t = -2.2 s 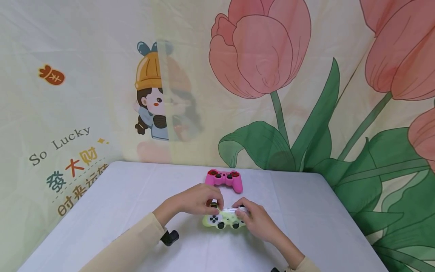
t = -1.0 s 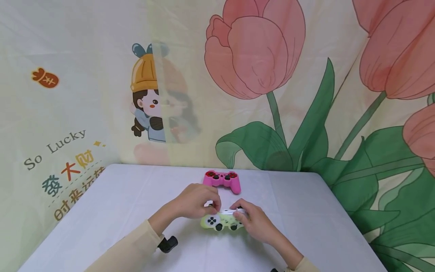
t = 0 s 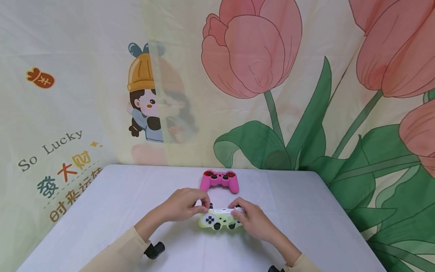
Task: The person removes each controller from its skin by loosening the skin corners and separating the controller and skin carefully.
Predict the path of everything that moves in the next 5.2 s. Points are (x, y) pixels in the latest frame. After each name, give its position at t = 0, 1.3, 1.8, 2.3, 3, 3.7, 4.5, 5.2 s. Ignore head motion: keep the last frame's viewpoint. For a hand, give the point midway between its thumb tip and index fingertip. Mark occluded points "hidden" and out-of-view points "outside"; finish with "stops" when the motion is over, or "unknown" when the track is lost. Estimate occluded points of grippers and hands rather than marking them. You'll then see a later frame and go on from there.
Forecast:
left hand: (205, 212) (204, 212) (206, 211) (199, 217) (198, 222) (200, 217) (206, 211) (205, 211)

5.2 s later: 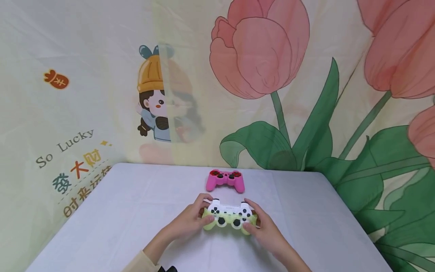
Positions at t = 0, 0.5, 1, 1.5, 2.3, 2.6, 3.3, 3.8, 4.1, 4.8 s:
white game controller: (230, 212) (225, 215) (221, 217) stops
light green silicone controller skin: (229, 220) (225, 223) (221, 224) (221, 227) stops
left hand: (212, 209) (208, 213) (205, 214) (207, 217) stops
right hand: (241, 212) (239, 216) (235, 218) (235, 219) (229, 224) (230, 225) (230, 224) (231, 226) (231, 231) (231, 236)

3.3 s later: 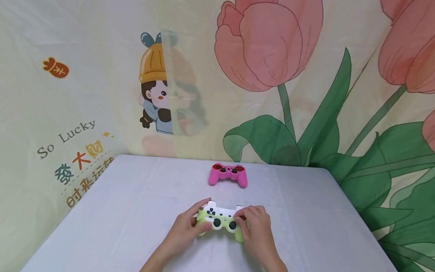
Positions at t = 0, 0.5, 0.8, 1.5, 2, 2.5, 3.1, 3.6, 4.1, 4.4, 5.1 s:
right hand: (233, 220) (234, 222) (234, 227) (233, 231) (234, 227) (230, 222) (218, 219) (219, 220) (220, 220) (220, 218) (220, 224)

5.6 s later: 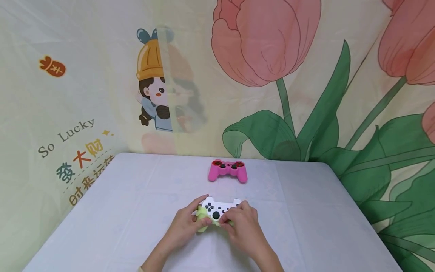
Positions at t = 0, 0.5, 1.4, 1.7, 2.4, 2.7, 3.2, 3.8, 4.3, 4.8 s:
white game controller: (222, 209) (222, 208) (223, 208) (224, 209) (223, 200) stops
light green silicone controller skin: (217, 221) (217, 220) (222, 219) (223, 219) (224, 209) stops
right hand: (219, 227) (219, 223) (228, 215) (241, 213) (239, 206) stops

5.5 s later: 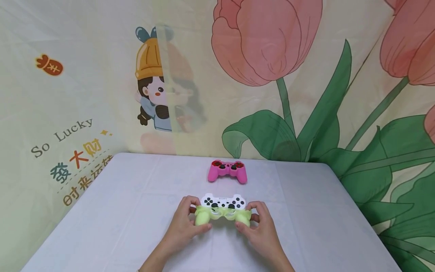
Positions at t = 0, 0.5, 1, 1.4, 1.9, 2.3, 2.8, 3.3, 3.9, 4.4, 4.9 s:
right hand: (239, 219) (239, 221) (240, 223) (241, 225) (238, 216) (240, 217) (241, 223) (241, 224) (243, 227) (239, 223) (238, 224)

